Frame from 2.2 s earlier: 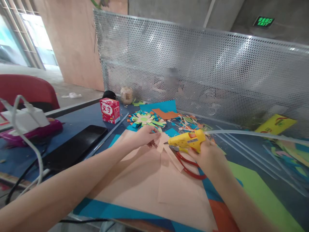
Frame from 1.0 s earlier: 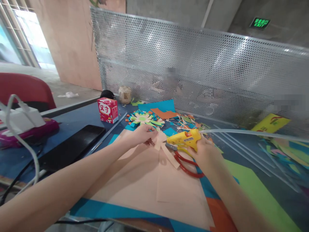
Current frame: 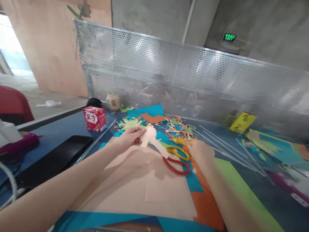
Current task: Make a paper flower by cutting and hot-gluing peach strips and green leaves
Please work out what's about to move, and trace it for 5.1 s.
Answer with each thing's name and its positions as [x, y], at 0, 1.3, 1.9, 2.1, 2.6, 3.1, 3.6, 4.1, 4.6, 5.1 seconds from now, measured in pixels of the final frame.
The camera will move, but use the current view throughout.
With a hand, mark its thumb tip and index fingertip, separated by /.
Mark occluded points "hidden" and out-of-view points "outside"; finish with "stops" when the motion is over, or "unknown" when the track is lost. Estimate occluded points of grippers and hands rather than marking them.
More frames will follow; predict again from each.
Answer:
peach paper flower with orange center: [150, 134] [155, 145] [156, 146] [156, 146] [157, 144] [158, 144] [158, 145] [158, 146] [157, 141] [159, 146]
left hand: [147, 130]/[143, 134] [153, 138]/[153, 140] [153, 138]/[152, 142] [153, 137]/[153, 140] [152, 136]/[152, 140] [155, 139]/[154, 140] [161, 145]/[153, 144] [160, 149]/[156, 146] [147, 144]/[150, 145] [155, 158]/[157, 165]
right hand: [187, 141]/[191, 148] [161, 153]/[163, 154] [160, 154]/[165, 154] [161, 151]/[167, 149] [163, 149]/[166, 145] [165, 146]/[168, 144] [166, 146]/[168, 143] [166, 147]/[167, 144] [171, 140]/[167, 148] [162, 148]/[165, 148]

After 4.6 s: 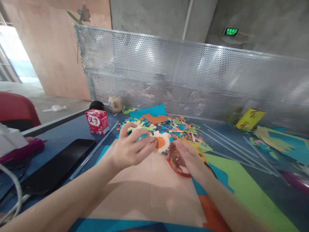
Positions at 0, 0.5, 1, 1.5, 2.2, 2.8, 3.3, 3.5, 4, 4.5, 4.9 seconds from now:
peach paper flower with orange center: [160, 142] [163, 148] [164, 151] [165, 159] [166, 157] [163, 154] [166, 153] [164, 153] [164, 155] [168, 149] [177, 140]
left hand: [150, 146]/[153, 147] [159, 160]/[161, 168] [156, 161]/[165, 165] [156, 144]/[159, 132] [160, 145]/[159, 137] [156, 153]/[165, 147] [158, 156]/[166, 155] [160, 156]/[166, 145] [159, 141]/[158, 137] [166, 153]/[160, 160] [167, 177]/[166, 181]
right hand: [175, 141]/[171, 150] [166, 150]/[169, 149] [166, 151]/[169, 150] [167, 158]/[165, 156] [167, 155]/[166, 154] [173, 155]/[168, 155] [174, 157]/[168, 157] [171, 155]/[167, 154] [166, 152]/[174, 158] [169, 146]/[172, 150] [178, 138]/[179, 142]

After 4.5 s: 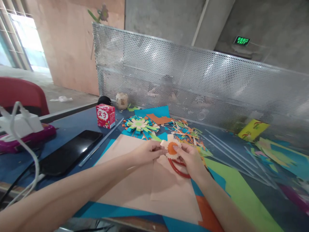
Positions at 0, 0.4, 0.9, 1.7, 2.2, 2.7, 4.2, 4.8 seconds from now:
peach paper flower with orange center: [172, 148] [180, 141] [176, 149] [163, 138] [156, 127] [149, 121] [159, 132] [145, 124]
scissors with red and yellow handles: [176, 164] [176, 164] [176, 164] [176, 164] [176, 158] [182, 146] [176, 150] [174, 159]
left hand: [169, 152]/[163, 158] [169, 173]/[168, 177] [170, 151]/[170, 150] [161, 140]/[156, 143] [154, 130]/[151, 130] [146, 123]/[145, 124] [156, 132]/[153, 137] [144, 125]/[143, 125]
right hand: [173, 146]/[175, 149] [182, 139]/[182, 143] [183, 149]/[175, 150] [179, 149]/[180, 150] [177, 162]/[179, 157] [174, 148]/[180, 140] [171, 152]/[177, 150] [170, 155]/[175, 159]

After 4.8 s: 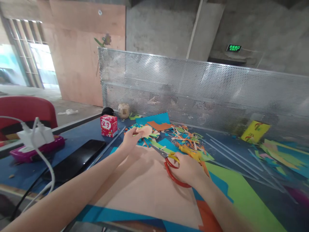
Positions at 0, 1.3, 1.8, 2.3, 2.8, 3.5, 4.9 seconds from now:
peach paper flower with orange center: [145, 131] [169, 147] [169, 160] [169, 162] [170, 163] [172, 164] [172, 167]
scissors with red and yellow handles: [170, 162] [174, 175] stops
left hand: [144, 132]/[143, 132] [161, 149]/[161, 147] [166, 155]/[160, 160] [165, 153]/[164, 156] [166, 152]/[166, 156] [151, 154]/[154, 143] [151, 155]/[149, 157]
right hand: [169, 160]/[175, 164] [173, 150]/[175, 155] [170, 153]/[171, 155] [170, 155]/[170, 157] [171, 152]/[170, 154] [173, 155]/[174, 157] [171, 160]/[176, 166]

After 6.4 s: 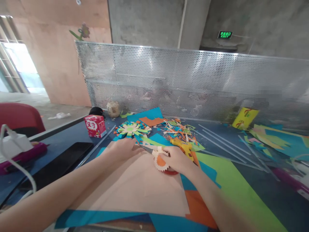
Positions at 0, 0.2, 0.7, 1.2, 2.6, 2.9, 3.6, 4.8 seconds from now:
peach paper flower with orange center: [161, 161] [161, 161] [161, 161] [158, 161] [162, 146] [167, 143] [178, 136] [158, 146]
left hand: [141, 147]/[134, 147] [143, 149]/[135, 148] [131, 146]/[132, 149] [171, 121]/[172, 122] [160, 145]/[156, 144] [160, 147]/[157, 147] [180, 118]/[180, 119] [155, 138]/[154, 142]
right hand: [162, 153]/[168, 159] [163, 153]/[168, 159] [161, 153]/[165, 160] [161, 154]/[160, 160] [164, 141]/[165, 143] [170, 137]/[170, 138] [181, 129]/[182, 133] [161, 145]/[164, 147]

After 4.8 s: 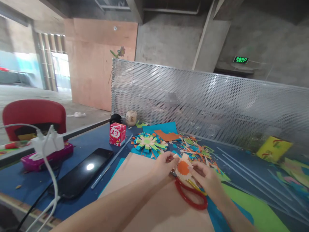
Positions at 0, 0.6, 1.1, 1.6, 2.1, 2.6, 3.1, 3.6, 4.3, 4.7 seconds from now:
peach paper flower with orange center: [183, 168] [184, 176] [184, 171] [180, 164] [183, 169] [184, 168] [189, 186] [184, 208] [178, 212] [178, 212]
left hand: [180, 158]/[177, 161] [185, 160]/[181, 165] [189, 172]/[185, 162] [185, 165]/[180, 160] [187, 170]/[184, 164] [187, 167]/[181, 163] [192, 187]/[188, 181] [189, 195]/[191, 202] [169, 159]/[173, 152] [176, 156]/[179, 155]
right hand: [187, 167]/[188, 170] [188, 168]/[192, 173] [190, 164]/[192, 171] [192, 165]/[191, 165] [191, 164]/[192, 166] [194, 161]/[192, 166] [201, 159]/[200, 157] [202, 160]/[198, 157] [226, 154]/[227, 150] [214, 154]/[216, 152]

